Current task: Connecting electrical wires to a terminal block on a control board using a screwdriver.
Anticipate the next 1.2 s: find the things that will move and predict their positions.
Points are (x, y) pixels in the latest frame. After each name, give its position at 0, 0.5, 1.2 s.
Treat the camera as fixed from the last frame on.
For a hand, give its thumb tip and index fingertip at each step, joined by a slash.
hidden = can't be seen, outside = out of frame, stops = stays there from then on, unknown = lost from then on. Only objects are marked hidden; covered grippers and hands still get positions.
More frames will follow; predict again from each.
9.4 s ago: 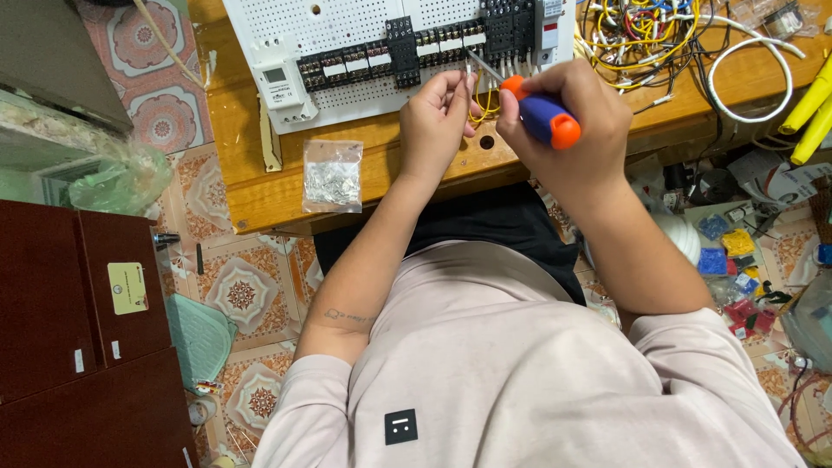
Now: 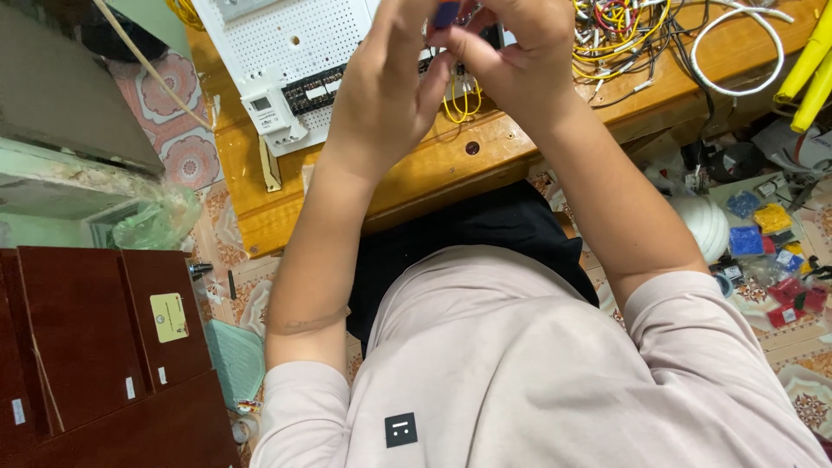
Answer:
orange and blue screwdriver: (446, 16) (426, 15) hidden
short yellow jumper wire: (458, 117) (443, 80) hidden
left hand: (447, 52)/outside (432, 25)/outside (450, 7)/outside
right hand: (435, 21)/outside (440, 90)/(444, 94) (445, 85)/(455, 101)

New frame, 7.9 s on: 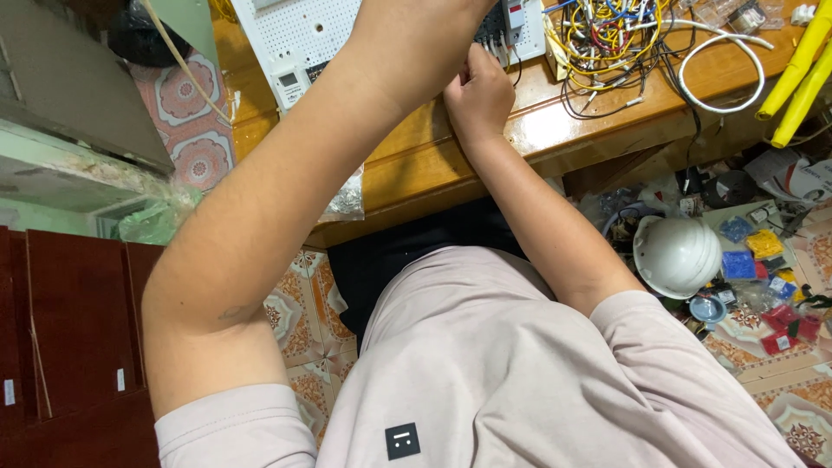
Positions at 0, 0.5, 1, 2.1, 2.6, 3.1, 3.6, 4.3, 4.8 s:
orange and blue screwdriver: hidden hidden hidden hidden hidden hidden hidden (292, 203) (278, 172)
small clear bag of metal terminals: (347, 198) (347, 198) (347, 198) (341, 189) (344, 194) (364, 200) (395, 196) outside outside
right hand: (463, 73)/(465, 81) (456, 70)/(464, 83) (458, 75)/(466, 82) (448, 125)/(455, 93) (451, 125)/(456, 91) (454, 129)/(453, 98) (432, 167)/(421, 151) outside outside

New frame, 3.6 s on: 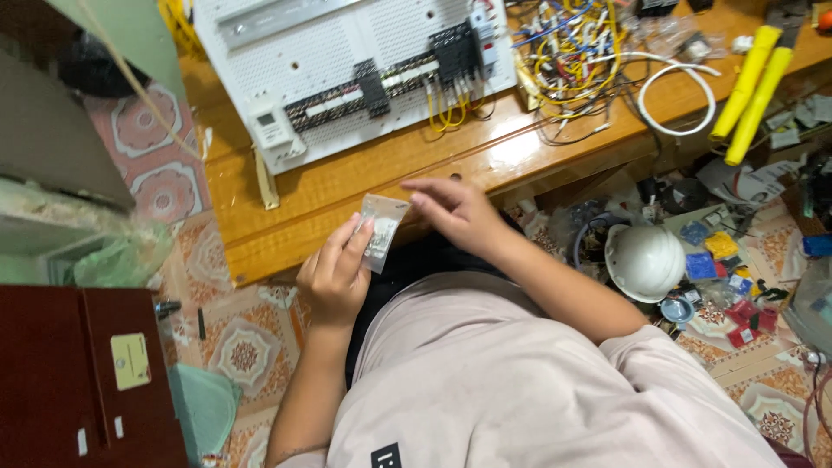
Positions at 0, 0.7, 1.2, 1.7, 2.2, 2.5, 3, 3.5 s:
orange and blue screwdriver: hidden (275, 244) (256, 211) (290, 191) (286, 222) (278, 212) (276, 218) (276, 221)
small clear bag of metal terminals: (381, 230) (550, 20) outside outside hidden hidden hidden hidden
white perforated control board: (351, 55) (351, 55) (351, 55) (356, 51) (356, 76) (357, 71) stops
left hand: (361, 237)/(377, 222) (310, 225)/(295, 201) (282, 191)/(247, 173) (296, 181)/(282, 179) (281, 222)/(279, 220) (273, 212)/(272, 209) (277, 211)/(275, 201) (278, 210)/(278, 201)
right hand: (415, 197)/(403, 182) (558, 30)/(559, 4) (496, 11)/outside (472, 50)/(469, 29) (486, 71)/(487, 43) (484, 74)/(495, 38) (479, 79)/(496, 43) (566, 58)/(574, 32)

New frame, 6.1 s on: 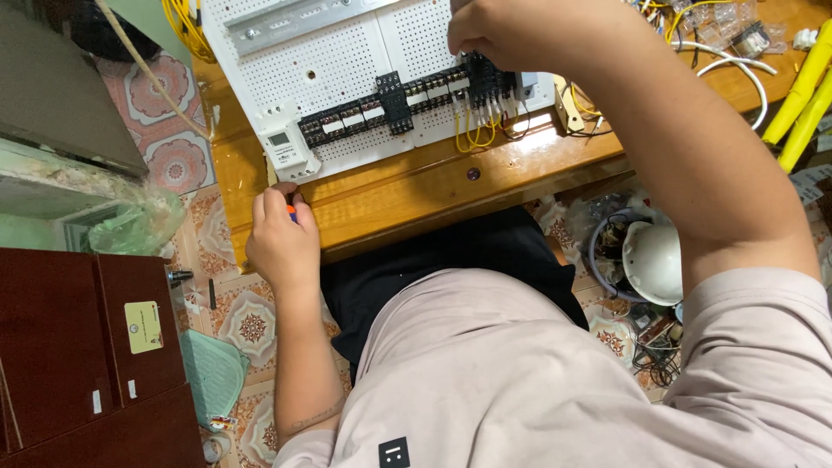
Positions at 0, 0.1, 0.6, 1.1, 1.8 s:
orange and blue screwdriver: (293, 213) (292, 214) (257, 283) (348, 255) (387, 238)
left hand: (295, 203)/(286, 202) (295, 202)/(288, 199) (265, 265)/(245, 215) (329, 236)/(336, 200) (388, 236)/(376, 193)
right hand: (474, 36)/(461, 43) (484, 26)/(469, 44) outside/(454, 12) (509, 14)/(480, 21) (467, 35)/(446, 61)

